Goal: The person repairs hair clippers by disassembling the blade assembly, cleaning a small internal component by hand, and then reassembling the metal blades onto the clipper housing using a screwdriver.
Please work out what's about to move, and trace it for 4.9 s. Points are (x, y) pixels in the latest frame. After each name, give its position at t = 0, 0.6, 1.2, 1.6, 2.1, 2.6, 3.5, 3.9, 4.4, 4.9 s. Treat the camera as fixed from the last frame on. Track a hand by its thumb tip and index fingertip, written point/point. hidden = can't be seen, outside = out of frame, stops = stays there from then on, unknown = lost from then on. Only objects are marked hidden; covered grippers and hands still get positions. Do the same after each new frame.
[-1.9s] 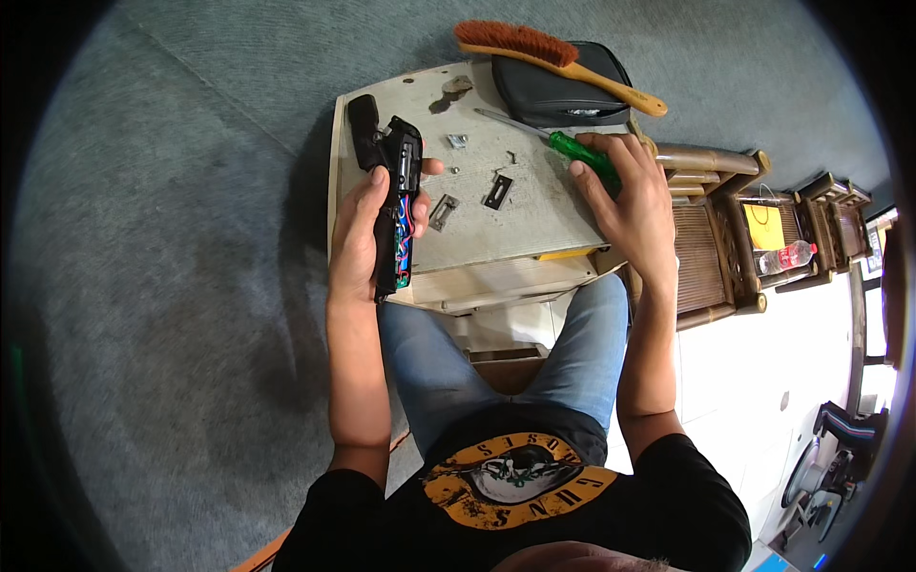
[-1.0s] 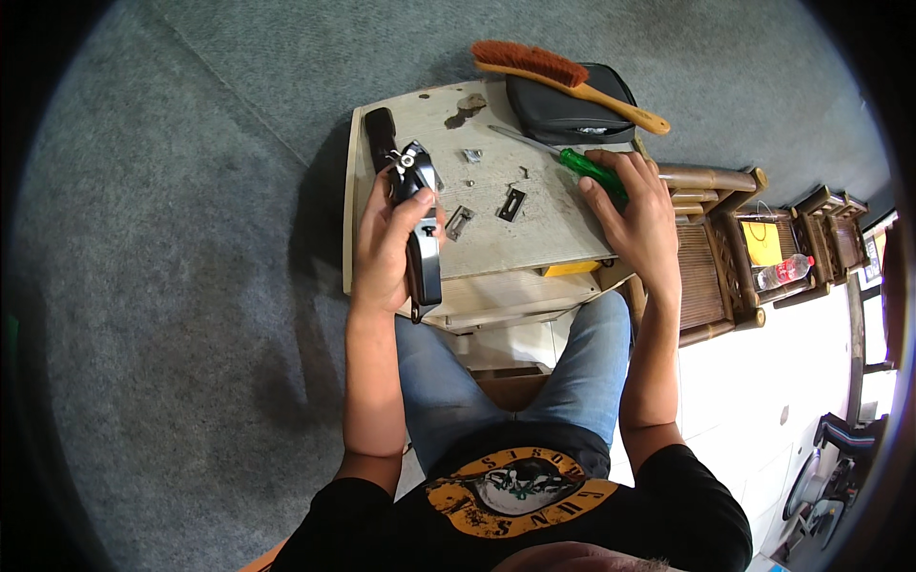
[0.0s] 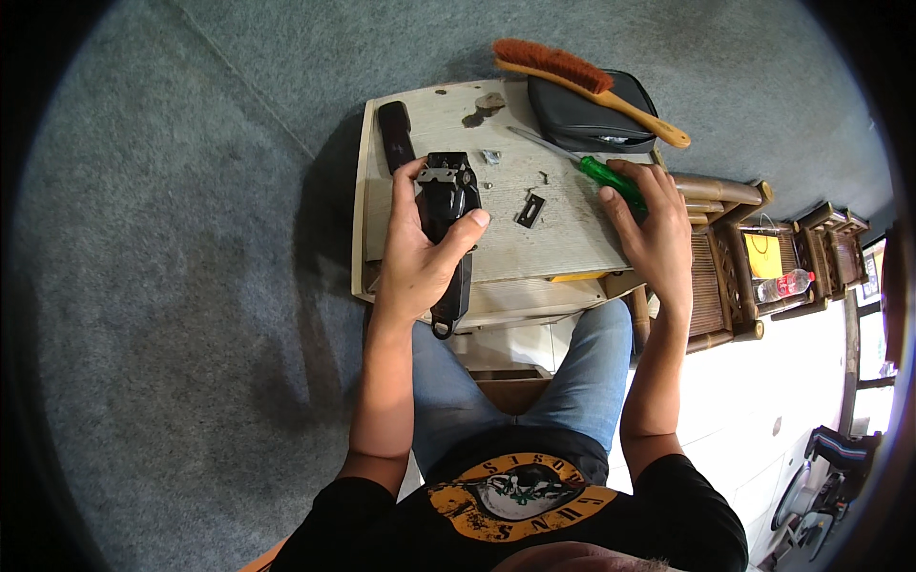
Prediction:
left hand: (482, 210)/(441, 161) (499, 222)/(467, 169) (487, 221)/(464, 172) (454, 202)/(437, 165) (434, 191)/(437, 165) (406, 178)/(443, 160) (418, 178)/(446, 164) stops
right hand: (606, 192)/(616, 168) (606, 191)/(617, 168) (605, 192)/(616, 168) (745, 265)/(695, 209) (720, 415)/(638, 377) (585, 150)/(581, 131) (485, 135)/(491, 124) (500, 126)/(486, 120) (494, 140)/(491, 133) (494, 131)/(489, 126)

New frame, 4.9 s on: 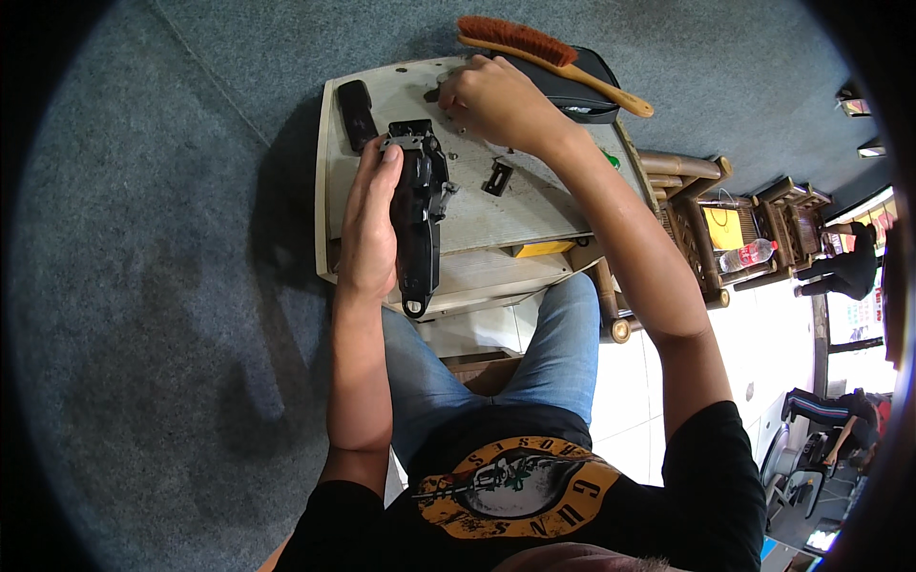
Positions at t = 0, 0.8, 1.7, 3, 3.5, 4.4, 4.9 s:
black hair clipper body: (417, 214) (417, 214) (418, 214) (418, 215) (409, 208) (421, 232) (410, 234)
left hand: (387, 145)/(415, 135) (389, 144)/(416, 133) (388, 146)/(416, 133) (387, 147)/(413, 135) (387, 141)/(414, 132) (428, 168)/(437, 158) (417, 161)/(431, 155)
right hand: (457, 106)/(451, 102) (448, 110)/(436, 96) (453, 116)/(442, 110) (439, 108)/(436, 103) (474, 72)/(477, 72) (502, 145)/(483, 131) (491, 164)/(478, 137)

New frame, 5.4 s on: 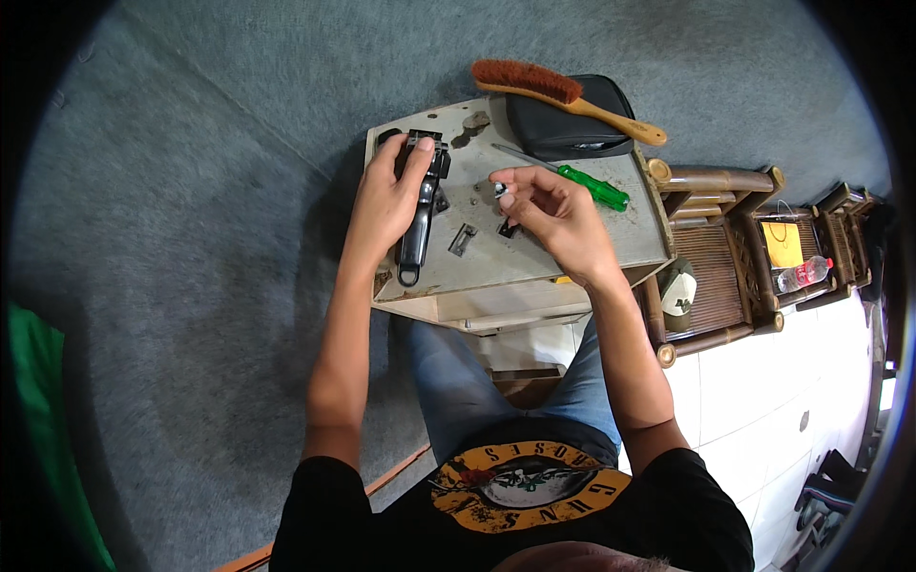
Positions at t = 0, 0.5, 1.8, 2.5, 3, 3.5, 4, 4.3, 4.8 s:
black hair clipper body: (421, 204) (442, 171) (427, 191) stops
small white plastic clipper part: (499, 189) (496, 188) (479, 190) (454, 233) (500, 349) (504, 347) stops
wooden brush with red-brown bristles: (565, 97) (565, 97) (565, 97) (559, 85) (566, 382) (556, 371) (559, 368) (561, 364) (561, 360)
left hand: (428, 138)/(422, 147) (448, 113)/(434, 117) (482, 198)/(488, 189) (469, 249)/(464, 229) (505, 360)/(501, 342) (506, 352)/(504, 340) (510, 354)/(507, 343) stops
right hand: (504, 200)/(494, 181) (502, 202)/(492, 182) (513, 188)/(514, 150) (621, 131)/(624, 123) (592, 400)/(592, 414) (587, 380)/(592, 393) (587, 377)/(595, 394) (587, 375)/(597, 392) (587, 374)/(599, 387)

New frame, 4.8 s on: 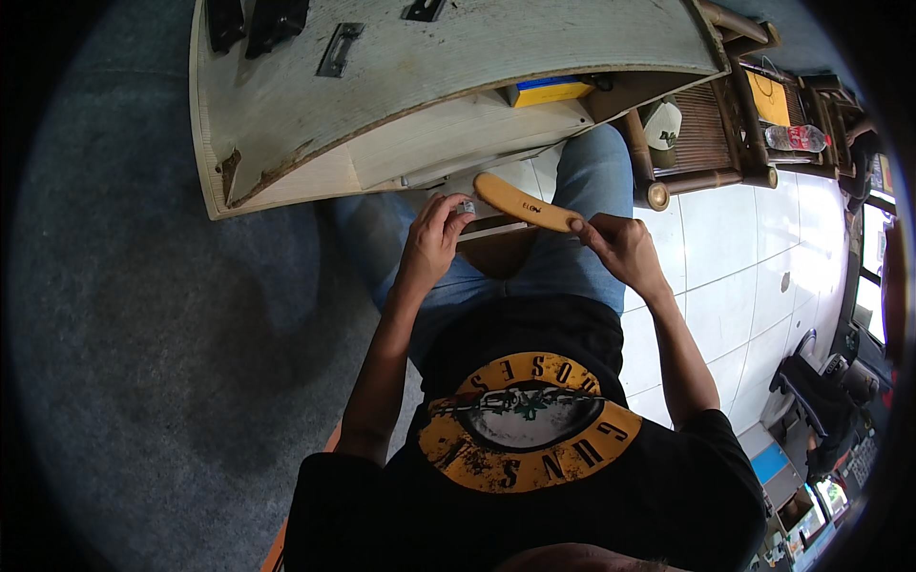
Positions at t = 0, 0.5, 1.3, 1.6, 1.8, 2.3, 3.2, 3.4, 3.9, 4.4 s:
small white plastic clipper part: (465, 207) (463, 209) (450, 196) (446, 196) (448, 194) (453, 192) (451, 187) (452, 195) (464, 191) (473, 203)
left hand: (471, 214)/(465, 199) (468, 215)/(461, 201) (445, 200)/(458, 197) (438, 197)/(454, 194) (438, 193)/(456, 196) (439, 191)/(456, 200) (440, 189)/(456, 195) (449, 195)/(463, 191) (465, 203)/(465, 186) (475, 212)/(470, 198)

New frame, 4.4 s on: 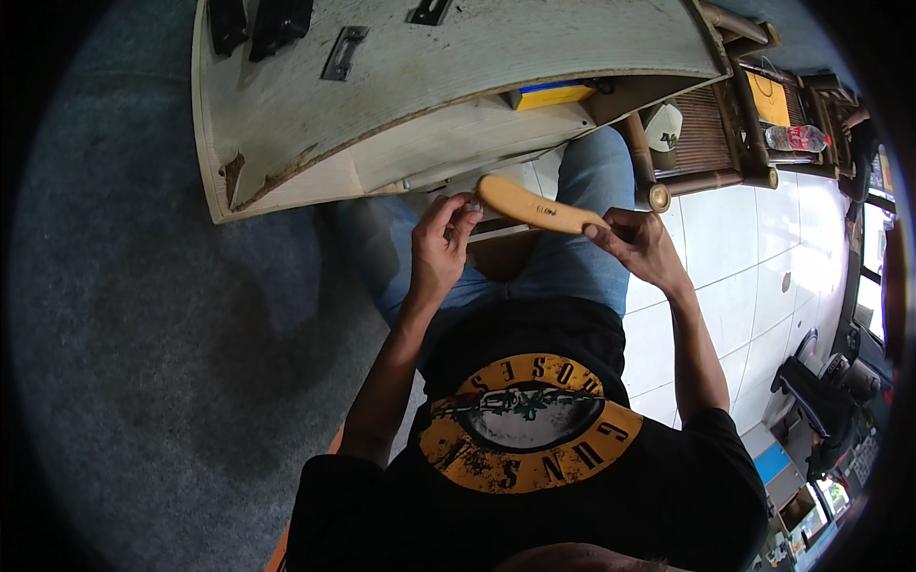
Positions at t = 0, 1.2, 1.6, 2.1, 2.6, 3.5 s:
small white plastic clipper part: (474, 204) (313, 198) (249, 33) (266, 35) (276, 36) outside
left hand: (475, 213)/(470, 199) (319, 214)/(293, 152) (246, 45)/(256, 22) (263, 46)/(273, 25) (268, 47)/(298, 34) outside
right hand: (587, 230)/(601, 238) outside unknown

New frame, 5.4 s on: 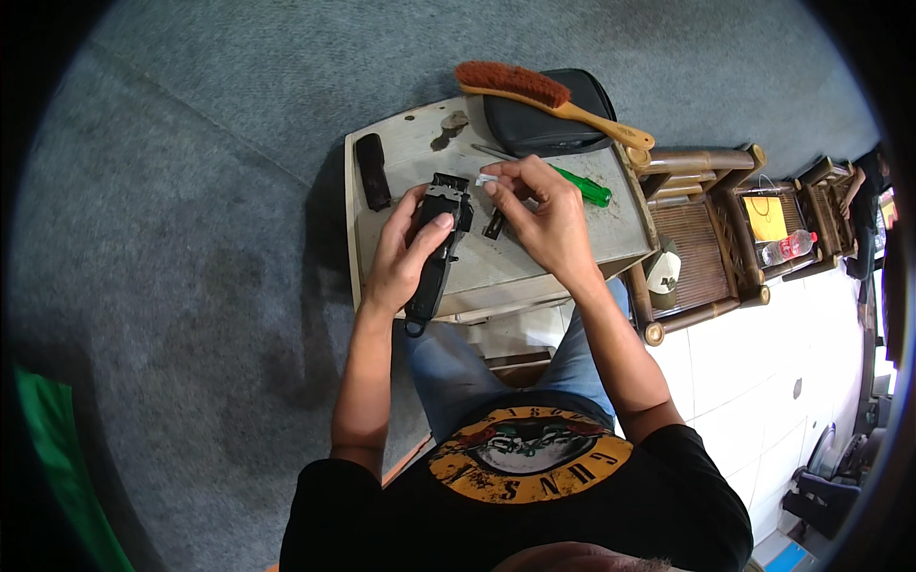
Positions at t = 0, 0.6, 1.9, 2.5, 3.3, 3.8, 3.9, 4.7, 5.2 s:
black hair clipper body: (435, 250) (452, 260) (453, 268) (454, 255) (461, 275) (466, 280) stops
small white plastic clipper part: (487, 179) (478, 202) (474, 214) (478, 226) (486, 255) (489, 267) (492, 270) (489, 279) (485, 274)
left hand: (447, 215)/(449, 192) (474, 247)/(458, 194) (484, 262)/(462, 198) (485, 265)/(446, 206) (483, 273)/(449, 235) (483, 282)/(453, 250) (484, 285)/(454, 253) (485, 292)/(451, 256) (478, 290)/(447, 255)
right hand: (493, 187)/(492, 173) (487, 212)/(491, 198) (487, 223)/(484, 208) (485, 229)/(495, 213) (481, 271)/(496, 248) (479, 282)/(494, 255) (479, 288)/(494, 259) (479, 294)/(493, 271) (480, 297)/(494, 271)

